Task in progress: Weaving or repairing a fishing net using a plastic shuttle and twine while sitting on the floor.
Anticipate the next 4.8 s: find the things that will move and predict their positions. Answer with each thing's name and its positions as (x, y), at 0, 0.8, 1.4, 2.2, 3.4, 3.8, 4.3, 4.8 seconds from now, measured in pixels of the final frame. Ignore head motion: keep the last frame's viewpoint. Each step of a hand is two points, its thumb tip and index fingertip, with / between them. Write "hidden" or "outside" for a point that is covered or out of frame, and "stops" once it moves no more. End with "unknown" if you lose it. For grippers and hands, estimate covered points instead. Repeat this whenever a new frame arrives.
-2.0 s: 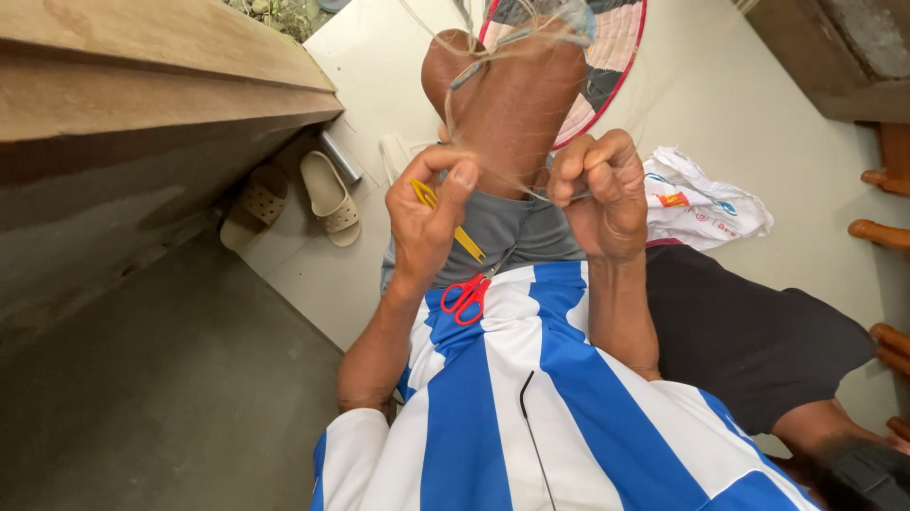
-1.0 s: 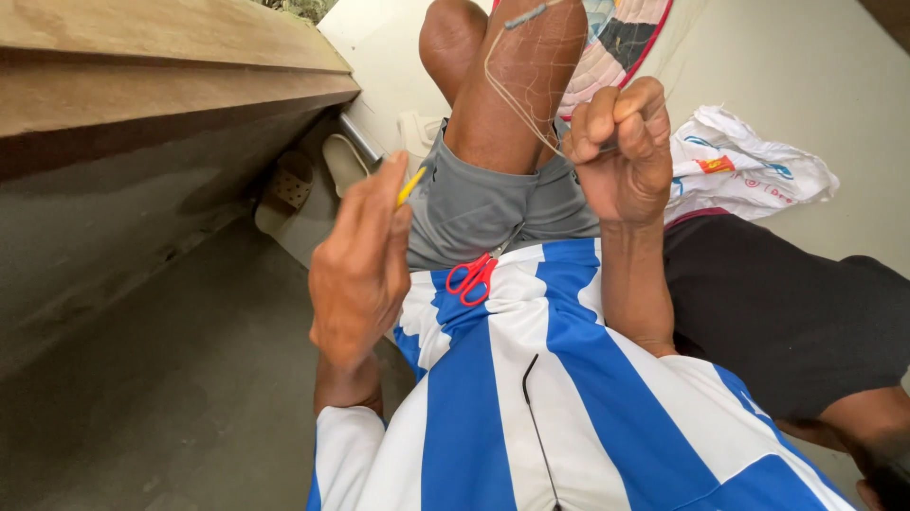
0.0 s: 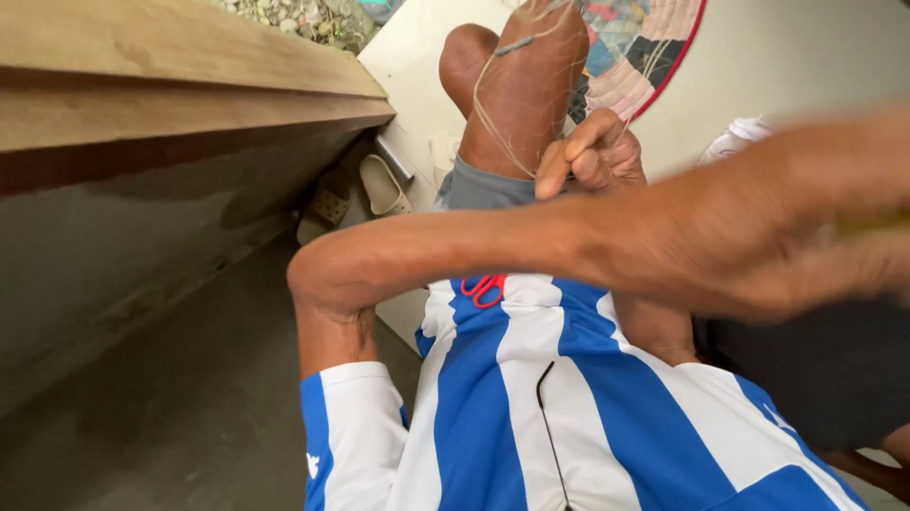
yellow plastic netting shuttle: (867, 227) (445, 255) (474, 82) hidden (505, 54) (546, 66) (561, 118) (531, 288)
fishing net with weighted cord: (543, 88) (563, 84) (574, 78) (507, 3) (635, 94) (629, 93) (595, 97) (581, 101)
left hand: (705, 277)/(680, 278) (482, 310)/(446, 313) (589, 115)/(619, 129) (799, 35)/(869, 29) (600, 123)/(627, 134) (588, 135)/(600, 153) (588, 178)/(610, 196) (545, 310)/(549, 326)
right hand: (583, 164)/(578, 152) (599, 156)/(591, 150) (608, 153)/(598, 147) (602, 203)/(572, 146) (644, 182)/(629, 178) (640, 178)/(624, 174) (635, 170)/(619, 170) (651, 163)/(641, 158)

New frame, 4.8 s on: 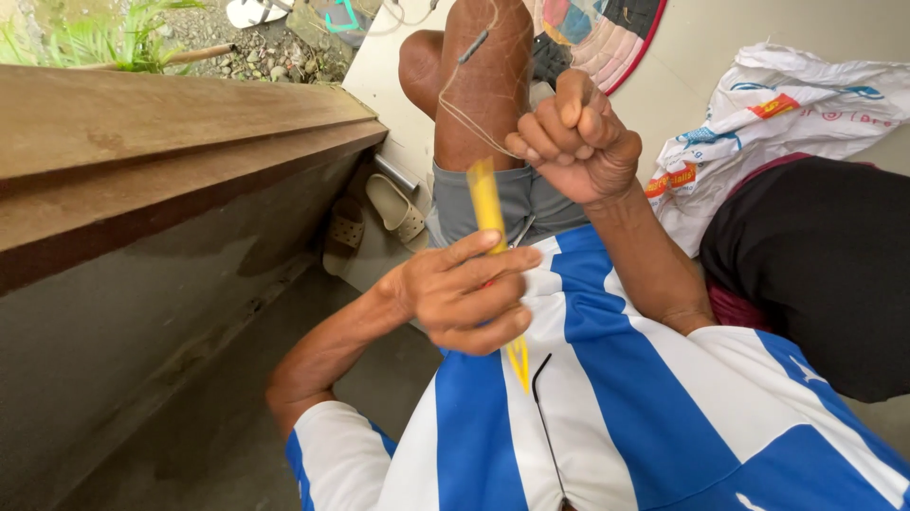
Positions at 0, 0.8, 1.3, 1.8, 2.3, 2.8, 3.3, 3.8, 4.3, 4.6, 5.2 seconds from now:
yellow plastic netting shuttle: (502, 277) (507, 268) (484, 254) (534, 252) (460, 247) (326, 228) (353, 111) (402, 69) (459, 106) (482, 112) (461, 292)
fishing net with weighted cord: (505, 78) (507, 85) (509, 83) (496, 79) (516, 74) (505, 76) (511, 68) (523, 61) (515, 66) (514, 65) (490, 67)
left hand: (523, 296)/(524, 313) (541, 243)/(547, 231) (515, 226)/(517, 212) (561, 225)/(569, 216) (481, 251)/(476, 187) (356, 247)/(331, 243) (454, 100)/(503, 114) (488, 118)/(511, 105) (513, 166)/(545, 153) (517, 165)/(540, 157) (495, 308)/(498, 311)
right hand: (592, 125)/(583, 122) (580, 166)/(569, 154) (572, 187)/(592, 139) (552, 202)/(583, 145) (547, 173)/(576, 138) (540, 159)/(561, 130) (546, 167)/(560, 141) (553, 165)/(559, 139) (541, 168)/(548, 145) (536, 164)/(546, 139) (554, 135)/(567, 112)

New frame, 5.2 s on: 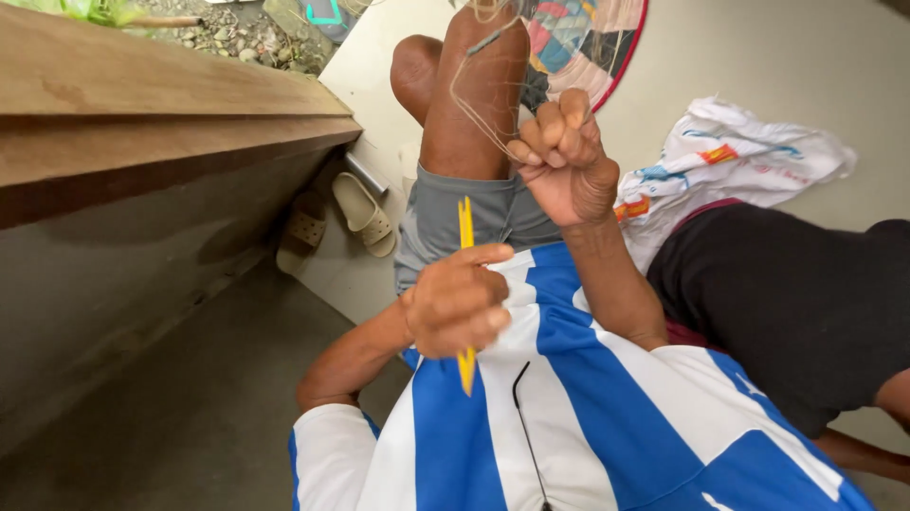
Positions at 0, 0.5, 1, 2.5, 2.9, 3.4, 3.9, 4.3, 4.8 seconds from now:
yellow plastic netting shuttle: (466, 295) (503, 251) (488, 265) (461, 204) (465, 179) (475, 188) (464, 192) (306, 240) (398, 179)
fishing net with weighted cord: (509, 78) (515, 79) (510, 83) (511, 91) (505, 86) (513, 92) (510, 92) (507, 85) (517, 95)
left hand: (499, 312)/(503, 315) (532, 234)/(543, 212) (524, 253)/(539, 237) (501, 175)/(492, 146) (520, 161)/(522, 152) (503, 161)/(507, 167) (492, 159)/(497, 140) (305, 250)/(335, 172) (484, 178)/(482, 153)
right hand: (566, 148)/(578, 127) (561, 162)/(568, 142) (567, 139)/(576, 131) (569, 149)/(577, 143) (567, 148)/(572, 143) (577, 141)/(576, 141) (548, 150)/(571, 145) (528, 154)/(562, 149) (584, 155)/(594, 153)

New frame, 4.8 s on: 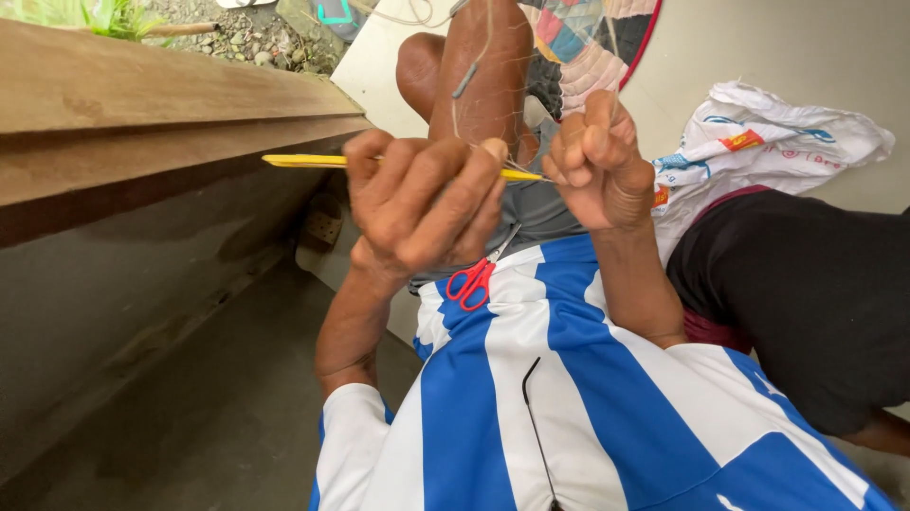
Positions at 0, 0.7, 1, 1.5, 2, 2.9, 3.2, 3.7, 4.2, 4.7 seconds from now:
yellow plastic netting shuttle: (405, 166) (470, 153) (506, 158) (518, 149) (309, 249) (504, 295) (529, 283) (537, 273) (527, 283) (525, 281)
fishing net with weighted cord: (529, 82) (529, 75) (530, 70) (535, 62) (522, 75) (515, 89) (517, 94) (505, 98) (511, 95) (512, 93)
left hand: (494, 167)/(493, 141) (541, 162)/(548, 152) (561, 178)/(578, 149) (557, 159)/(562, 121) (229, 317)/(263, 255) (541, 312)/(563, 298) (562, 291)/(577, 279) (576, 278)/(595, 264) (572, 282)/(583, 282) (566, 271)/(580, 267)
right hand: (596, 147)/(605, 145) (553, 152)/(567, 156) (549, 151)/(552, 152) (538, 148)/(554, 140) (547, 148)/(565, 139) (580, 146)/(578, 143) (560, 174)/(569, 151) (525, 171)/(565, 164) (584, 140)/(582, 142) (592, 156)/(571, 149)

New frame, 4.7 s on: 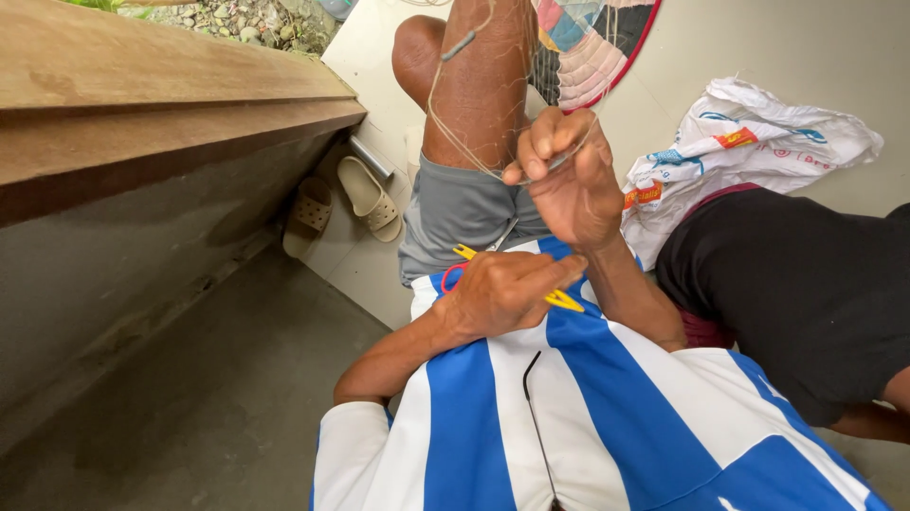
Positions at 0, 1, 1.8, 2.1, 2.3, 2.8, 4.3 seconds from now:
yellow plastic netting shuttle: (519, 278) (471, 212) (495, 219) (501, 202) (504, 201) (334, 271) (586, 294)
fishing net with weighted cord: (509, 85) (495, 97) (500, 95) (506, 94) (493, 103) (491, 101) (483, 103)
left hand: (561, 269)/(575, 265) (480, 209)/(478, 181) (518, 216)/(510, 194) (522, 203)/(511, 187) (518, 209)/(505, 192) (319, 275)/(307, 256) (635, 295)/(676, 258)
right hand: (590, 153)/(569, 144) (533, 188)/(573, 157) (525, 198)/(570, 177) (534, 181)/(586, 157) (523, 181)/(576, 156) (534, 179)/(573, 155) (567, 178)/(561, 172)

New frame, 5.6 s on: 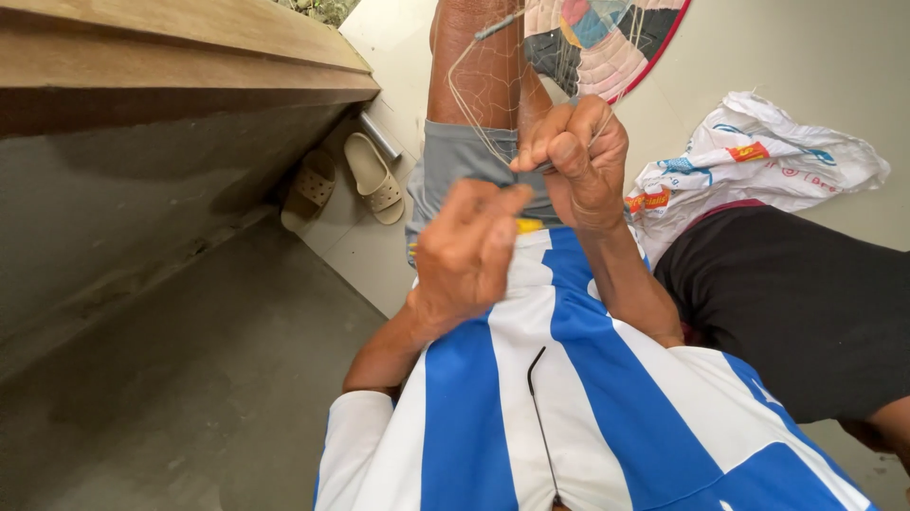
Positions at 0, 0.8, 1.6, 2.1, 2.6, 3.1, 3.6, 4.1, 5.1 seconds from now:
yellow plastic netting shuttle: (483, 234) (467, 190) (543, 191) (443, 78) (491, 163) (485, 237) (494, 223) (479, 240) (485, 239)
fishing net with weighted cord: (523, 78) (518, 80) (534, 76) (523, 80) (525, 75) (532, 78) (513, 84) (495, 81) (505, 78)
left hand: (510, 226)/(536, 194) (516, 175)/(502, 173) (560, 199)/(549, 179) (450, 102)/(454, 78) (520, 184)/(525, 175) (536, 203)/(541, 192) (558, 196)/(561, 184) (536, 206)/(536, 200) (555, 206)/(547, 198)
right hand: (561, 144)/(578, 153) (551, 155)/(572, 162) (556, 155)/(579, 154) (553, 169)/(595, 136) (534, 185)/(583, 130) (517, 159)/(578, 126) (526, 155)/(577, 117) (543, 171)/(541, 124) (542, 174)/(547, 139)

